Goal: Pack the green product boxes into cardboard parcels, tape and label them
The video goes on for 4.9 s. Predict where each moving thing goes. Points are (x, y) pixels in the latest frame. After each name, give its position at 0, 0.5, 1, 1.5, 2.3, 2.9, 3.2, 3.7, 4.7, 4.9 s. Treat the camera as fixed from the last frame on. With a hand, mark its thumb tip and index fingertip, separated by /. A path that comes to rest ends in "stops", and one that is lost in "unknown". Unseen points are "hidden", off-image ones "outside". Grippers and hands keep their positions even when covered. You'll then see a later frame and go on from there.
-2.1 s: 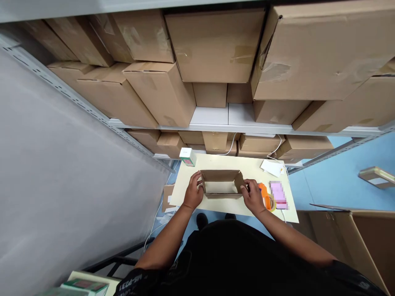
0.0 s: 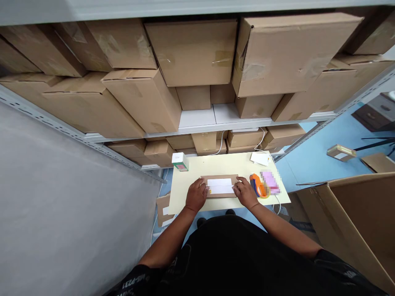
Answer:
small brown cardboard parcel box: (220, 187) (221, 186) (221, 185) (221, 179) (220, 177) (220, 179) (220, 181) stops
left hand: (207, 187)/(209, 186) (209, 188)/(211, 185) (206, 187)/(203, 178) (199, 185)/(204, 183) (199, 180)/(201, 176) (208, 191)/(208, 183) (206, 184)/(204, 176) (208, 184)/(210, 174) (217, 192)/(218, 187) (215, 191)/(218, 185)
right hand: (234, 186)/(234, 188) (234, 186)/(236, 187) (236, 186)/(237, 177) (241, 185)/(235, 185) (241, 176)/(237, 177) (239, 184)/(232, 182) (235, 186)/(233, 181) (235, 186)/(241, 171) (234, 193)/(233, 184) (234, 190)/(233, 181)

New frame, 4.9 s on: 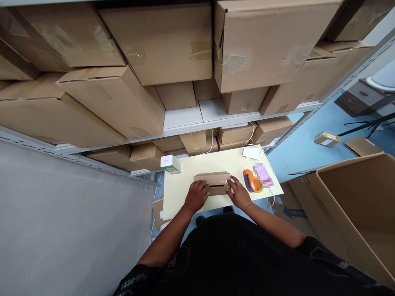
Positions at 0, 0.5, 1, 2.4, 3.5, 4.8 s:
small brown cardboard parcel box: (215, 184) (213, 178) (216, 186) (217, 187) (228, 188) (228, 188)
orange and blue tape dispenser: (252, 181) (252, 181) (252, 181) (237, 174) (217, 185) (215, 183)
left hand: (208, 193)/(211, 186) (199, 182)/(202, 177) (202, 190)/(207, 186) (203, 192)/(210, 186) (195, 186)/(200, 186) (184, 187)/(185, 189)
right hand: (228, 189)/(226, 180) (227, 178)/(226, 171) (227, 188)/(226, 181) (242, 181)/(242, 180) (220, 184)/(221, 184) (215, 181)/(223, 181)

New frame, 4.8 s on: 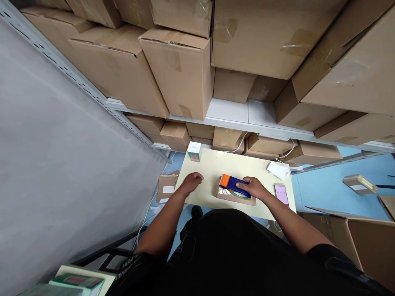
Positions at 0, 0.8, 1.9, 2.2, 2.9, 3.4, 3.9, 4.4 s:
small brown cardboard parcel box: (235, 197) (235, 197) (235, 197) (235, 197) (235, 197) (235, 197) (243, 171) (246, 170)
orange and blue tape dispenser: (235, 187) (249, 190) stops
left hand: (203, 179)/(203, 180) (209, 181)/(209, 183) (222, 186)/(223, 189) (216, 181)/(215, 185) (216, 183)/(216, 186) (214, 183)/(215, 186) (223, 185)/(224, 181) (241, 205)/(240, 178)
right hand: (237, 185)/(244, 188) (252, 190)/(261, 194) stops

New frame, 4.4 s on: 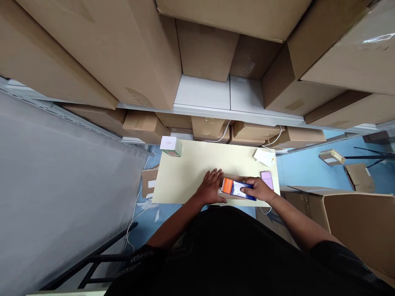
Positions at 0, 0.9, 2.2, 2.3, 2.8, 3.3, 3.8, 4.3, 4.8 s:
small brown cardboard parcel box: (225, 189) (229, 187) (232, 186) (232, 186) (232, 186) (232, 185) (233, 187) (232, 187) (230, 177)
orange and blue tape dispenser: (238, 189) (261, 188) (271, 190) (266, 189) (260, 187) (258, 187) (256, 187) (253, 184) (259, 186)
left hand: (227, 203)/(225, 174) (224, 201)/(223, 174) (223, 199)/(222, 173) (223, 199)/(222, 173) (223, 199)/(223, 173) (223, 199)/(223, 174) (224, 199)/(223, 174) (223, 199)/(222, 174) (211, 177)/(206, 172)
right hand: (241, 190)/(247, 192) (262, 189)/(272, 191) (271, 190)/(277, 191) (265, 189)/(271, 190) (257, 187)/(264, 185) unknown

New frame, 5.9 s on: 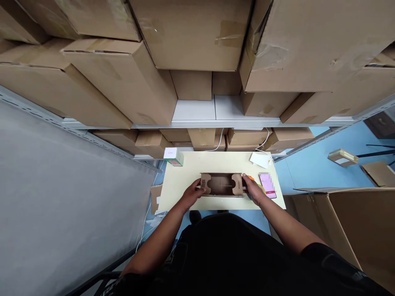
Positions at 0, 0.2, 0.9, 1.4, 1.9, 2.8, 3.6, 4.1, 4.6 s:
small brown cardboard parcel box: (222, 184) (221, 186) (221, 191) (221, 192) (220, 189) (175, 241) outside outside outside
left hand: (205, 189)/(205, 179) (205, 189)/(205, 183) (209, 193)/(207, 188) (200, 191)/(199, 193) (203, 192)/(191, 185) (161, 294)/(150, 290) outside outside outside
right hand: (243, 175)/(237, 179) (239, 180)/(236, 182) (235, 193)/(237, 192) unknown

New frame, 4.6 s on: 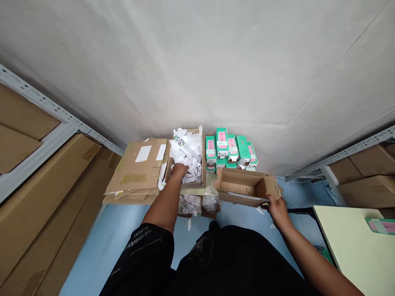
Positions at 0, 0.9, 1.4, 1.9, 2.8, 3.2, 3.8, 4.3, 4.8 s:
small brown cardboard parcel box: (244, 187) (246, 185) (242, 185) (238, 186) (239, 188) (246, 186) (268, 190) (296, 199) (306, 200)
crumpled white packing paper piece: hidden (179, 157) (170, 153) (162, 146) (234, 189) (237, 189) (256, 189) (283, 194) (292, 195)
left hand: (189, 168)/(186, 169) (191, 170)/(186, 168) (179, 161)/(177, 159) (173, 150)/(172, 148) (229, 178)/(231, 165) (226, 169)/(224, 163) (248, 179)/(244, 171) (276, 182)/(272, 178) (283, 180)/(280, 178)

